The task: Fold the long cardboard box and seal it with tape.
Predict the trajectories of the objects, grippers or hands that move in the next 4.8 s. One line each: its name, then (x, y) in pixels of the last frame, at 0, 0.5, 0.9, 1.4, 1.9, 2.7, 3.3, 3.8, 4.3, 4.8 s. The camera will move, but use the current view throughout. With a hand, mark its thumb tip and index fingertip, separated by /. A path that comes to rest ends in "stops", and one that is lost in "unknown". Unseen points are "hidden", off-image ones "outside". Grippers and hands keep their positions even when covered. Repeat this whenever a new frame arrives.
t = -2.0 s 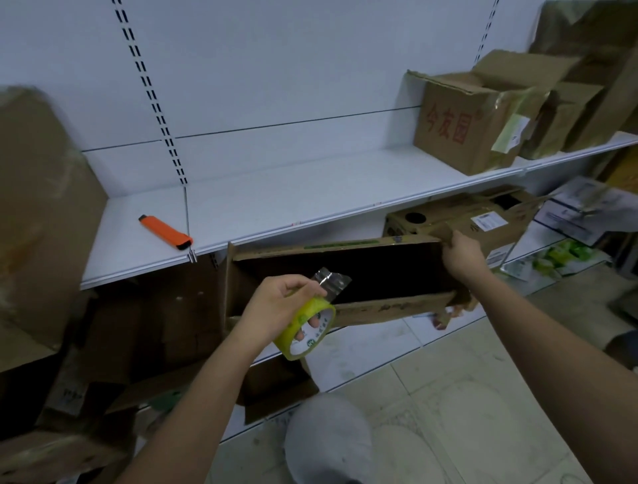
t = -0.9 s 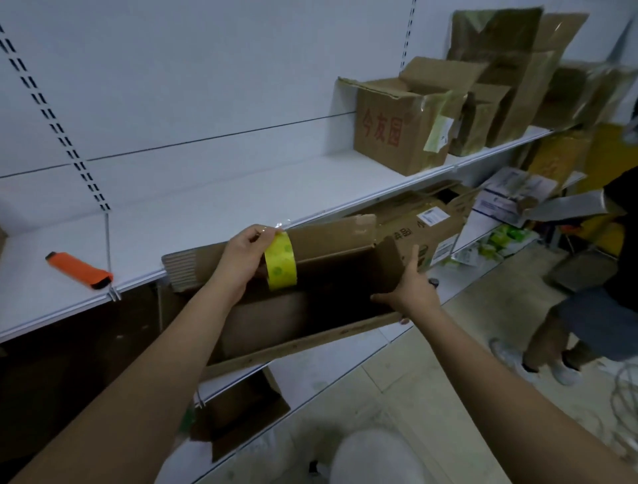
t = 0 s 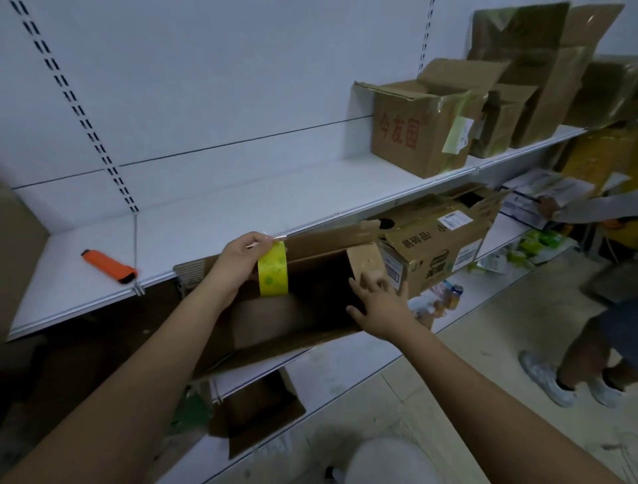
long cardboard box: (289, 299) (287, 298) (290, 294) (292, 300) (306, 303) (306, 307) (319, 309) (324, 317) (330, 312) (330, 308)
yellow tape roll: (273, 268) (138, 323) (178, 333) (211, 351) (271, 433) (277, 386) (293, 383) (292, 380) (297, 378) (294, 372)
left hand: (271, 238)/(277, 244) (123, 283)/(141, 288) (166, 313)/(180, 316) (200, 322)/(207, 331) (282, 393)/(284, 401) (280, 343)/(288, 348) (296, 344)/(302, 347) (298, 339)/(302, 344) (300, 339)/(307, 344) (301, 335)/(306, 338)
right hand: (347, 305)/(349, 279) (312, 245)/(320, 226) (314, 234)/(325, 228) (305, 250)/(307, 247) (320, 244)/(313, 239) (257, 292)/(225, 293) (301, 283)/(253, 265) (286, 305)/(244, 309) (300, 311)/(262, 306) (412, 325)/(388, 299)

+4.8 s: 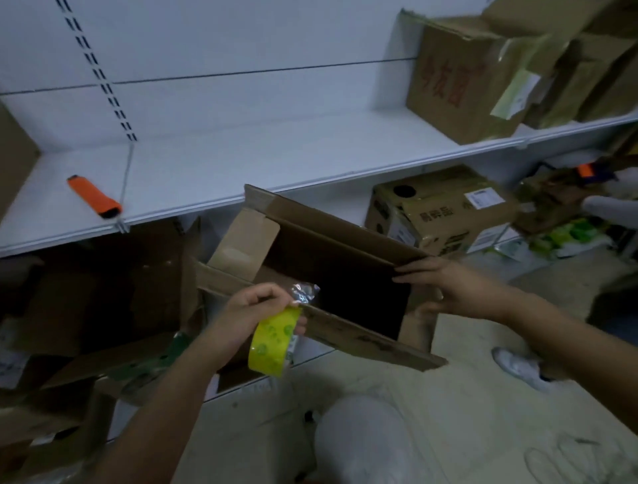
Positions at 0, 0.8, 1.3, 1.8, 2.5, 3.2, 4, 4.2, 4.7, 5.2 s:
long cardboard box: (324, 279) (345, 281) (320, 263) (317, 224) (316, 175) (315, 188) (315, 188) (315, 188) (315, 188) (311, 208)
yellow tape roll: (275, 340) (279, 307) (355, 282) (350, 247) (345, 223) (359, 202) (350, 218) (353, 223) (359, 236) (339, 229)
left hand: (288, 303)/(294, 306) (283, 268)/(301, 280) (381, 246)/(375, 257) (388, 229)/(379, 241) (381, 218)/(378, 225) (357, 221)/(370, 180) (331, 219)/(342, 196) (332, 224)/(345, 202) (339, 236)/(354, 217) (320, 230)/(345, 210)
right hand: (413, 311)/(392, 278) (406, 303)/(412, 271) (382, 271)/(379, 250) (379, 252)/(372, 236) (401, 214)/(381, 224) (396, 229)/(391, 237) (410, 243)/(398, 251) (408, 250)/(399, 259) (408, 251)/(404, 260) (410, 238)/(406, 246)

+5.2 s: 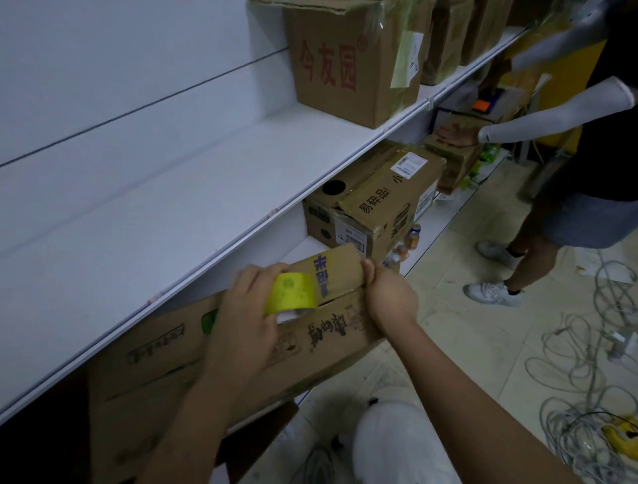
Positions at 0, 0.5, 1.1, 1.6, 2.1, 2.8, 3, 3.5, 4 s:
long cardboard box: (244, 354) (240, 392) (223, 403) (228, 401) outside (172, 414) (169, 408) (190, 397) (162, 413)
yellow tape roll: (291, 295) (214, 407) (156, 415) (107, 415) (97, 409) (31, 481) outside (126, 467) outside
left hand: (268, 308)/(287, 268) (215, 421)/(238, 377) (147, 457)/(192, 390) (180, 390)/(181, 382) (178, 388)/(175, 381) (13, 478)/(66, 401) outside/(101, 407) (131, 465)/(118, 395) outside/(126, 458)
right hand: (369, 256)/(366, 262) (337, 242)/(351, 261) (315, 237)/(334, 260) (318, 240)/(327, 248) (182, 450)/(214, 354) (215, 326)/(221, 288) (224, 336)/(227, 296) (196, 343)/(218, 291) (203, 467)/(162, 391)

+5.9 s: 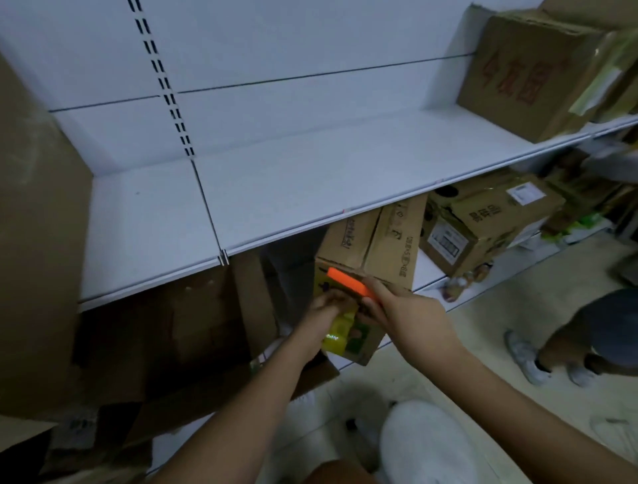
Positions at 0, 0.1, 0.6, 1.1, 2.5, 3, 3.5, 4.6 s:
yellow tape roll: (337, 331) (337, 325) (337, 326) (334, 322) (311, 328) (283, 313) (336, 269) (452, 212)
orange utility knife: (351, 284) (364, 294) (363, 300) (415, 275) (322, 187) (329, 192) stops
left hand: (350, 299)/(351, 293) (349, 298)/(351, 295) (348, 298)/(350, 294) (347, 294)/(349, 297) (317, 294)/(320, 303) (284, 285)/(288, 279) (338, 234)/(340, 242) (465, 197)/(442, 204)
right hand: (356, 297)/(357, 276) (378, 310)/(383, 302) (383, 322)/(370, 288) (411, 300)/(422, 264) (332, 194)/(341, 177) (285, 264)/(284, 269) (333, 221)/(334, 225) (439, 178)/(450, 168)

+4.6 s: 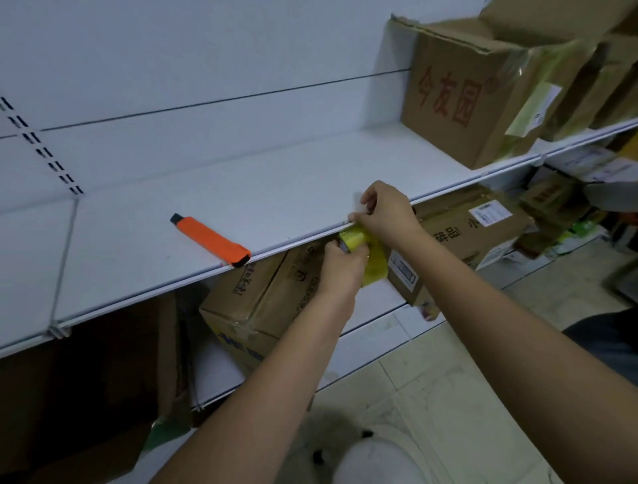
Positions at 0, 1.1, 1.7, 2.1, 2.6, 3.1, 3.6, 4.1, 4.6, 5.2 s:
long cardboard box: (269, 309) (257, 352) (240, 353) (241, 351) (245, 369) (246, 362) stops
yellow tape roll: (365, 254) (349, 259) (349, 259) (349, 259) (353, 255) (364, 258) (364, 253) (279, 330) (194, 409) (124, 439)
left hand: (370, 241)/(356, 244) (272, 422)/(259, 384) (253, 379)/(243, 343) (262, 381)/(253, 345) (259, 351)/(253, 311) (331, 244)/(334, 253) (353, 226)/(366, 231) (303, 279)/(303, 287) (208, 440)/(208, 334) (144, 444)/(162, 367)
right hand: (350, 216)/(365, 204) (303, 346)/(294, 351) (288, 319)/(273, 322) (297, 316)/(282, 315) (338, 255)/(381, 236) (363, 230)/(371, 223) (365, 200)/(358, 188) (300, 283)/(301, 288) (261, 361)/(266, 391) (332, 332)/(330, 343)

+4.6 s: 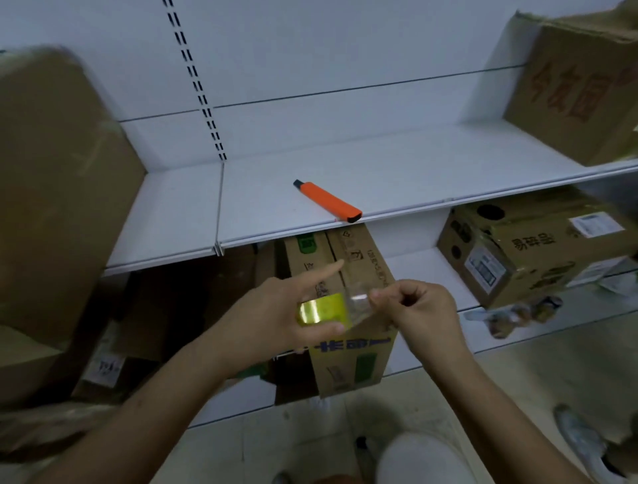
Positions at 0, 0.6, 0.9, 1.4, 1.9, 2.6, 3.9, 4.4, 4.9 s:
long cardboard box: (342, 304) (342, 304) (342, 304) (342, 304) (342, 304) (343, 297) (332, 301) (340, 280) (334, 279)
yellow tape roll: (324, 311) (264, 328) (276, 333) (306, 331) (316, 333) (309, 335) (343, 336) (366, 334) (361, 334)
orange utility knife: (328, 201) (328, 201) (328, 201) (328, 201) (328, 201) (328, 201) (319, 193) (435, 283) (435, 264)
left hand: (342, 327)/(345, 255) (286, 329)/(292, 286) (292, 335)/(297, 292) (323, 335)/(332, 290) (333, 330)/(338, 284) (328, 335)/(331, 290) (360, 341)/(342, 293) (379, 338)/(355, 292) (376, 323)/(376, 324)
right hand: (374, 291)/(380, 311) (426, 290)/(423, 300) (407, 304)/(404, 314) (422, 292)/(419, 282) (435, 296)/(452, 272) (364, 335)/(348, 306) (340, 211)/(342, 194) (404, 281)/(418, 290) (419, 269)/(426, 271)

